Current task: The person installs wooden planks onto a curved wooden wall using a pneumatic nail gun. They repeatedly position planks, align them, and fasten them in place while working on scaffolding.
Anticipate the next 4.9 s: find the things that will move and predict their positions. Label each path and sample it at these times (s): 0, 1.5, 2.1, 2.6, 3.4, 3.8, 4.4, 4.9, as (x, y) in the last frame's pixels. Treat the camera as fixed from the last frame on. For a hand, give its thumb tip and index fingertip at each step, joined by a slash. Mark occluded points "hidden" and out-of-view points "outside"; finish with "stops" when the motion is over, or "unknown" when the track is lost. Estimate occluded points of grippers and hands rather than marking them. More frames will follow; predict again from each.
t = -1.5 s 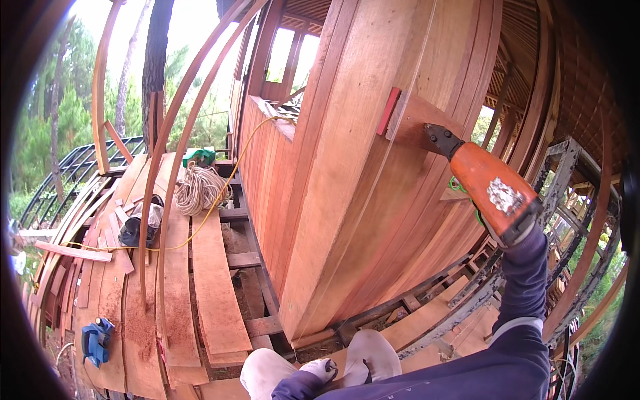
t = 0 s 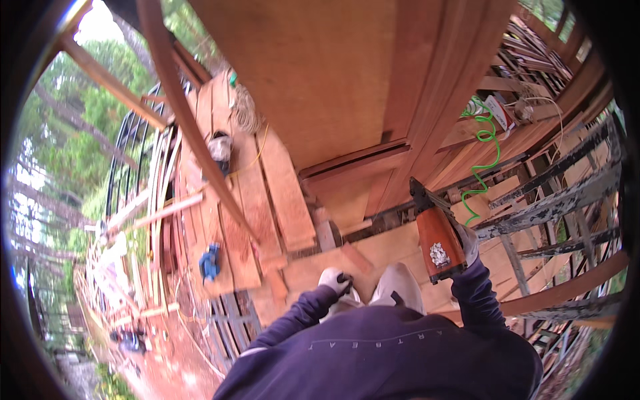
orange pneumatic nail gun: (438, 240) (416, 230) (416, 230) (418, 233) (430, 233) (430, 222) (424, 243) (403, 265)
left hand: (351, 281)/(351, 280) (356, 173)/(350, 158) (368, 181)/(345, 165) (375, 183)/(345, 165) (338, 187)/(338, 171) (384, 233)/(390, 228) (353, 281)/(357, 284) (310, 323)/(309, 331)
right hand: (434, 248)/(442, 219) (441, 243)/(419, 199) (445, 248)/(419, 200) (448, 246)/(419, 199) (452, 240)/(437, 205) (458, 230)/(456, 218) (448, 253)/(429, 218) (413, 272)/(410, 257)

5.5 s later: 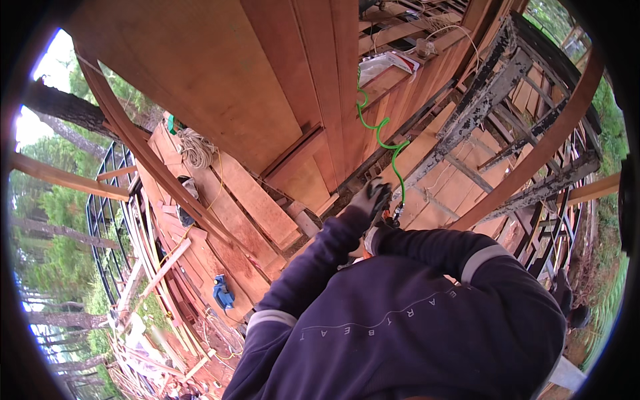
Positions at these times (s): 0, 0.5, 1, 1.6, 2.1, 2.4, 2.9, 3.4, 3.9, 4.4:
orange pneumatic nail gun: (384, 218) (389, 202) (385, 194) (387, 202) (380, 207) (382, 206) (382, 203) (386, 199) stops
green coiled air hose: (382, 135) (372, 131) (375, 137) (385, 112) (379, 129) (384, 133) (384, 134) (397, 141) stops
left hand: (380, 191)/(379, 187) (389, 181)/(393, 184) (395, 196)/(395, 193) (392, 209)/(390, 205) (342, 280)/(341, 279) (331, 319)/(332, 318) (338, 309)/(336, 307) (322, 302)/(324, 303) (341, 288)/(333, 285) (335, 260)/(324, 251)
right hand: (370, 247)/(370, 240) (369, 263)/(369, 257) (400, 143)/(389, 144) (412, 142)/(400, 145) (394, 187)/(390, 187) (388, 183)/(384, 185) (399, 187)/(396, 191) (429, 257)/(429, 263) (385, 248)/(388, 243) (349, 245)/(347, 228)

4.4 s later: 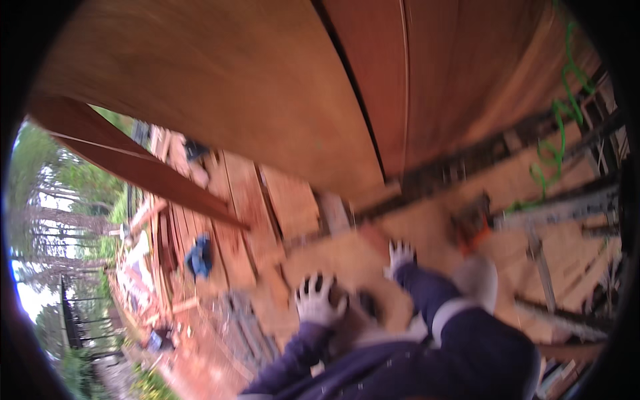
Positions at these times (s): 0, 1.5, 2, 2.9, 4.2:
short wooden offcut block: (376, 238) outside hidden hidden hidden
right hand: (385, 269)/(393, 242) (381, 74)/(360, 24) (477, 116)/(462, 85) (509, 67)/(499, 29) unknown

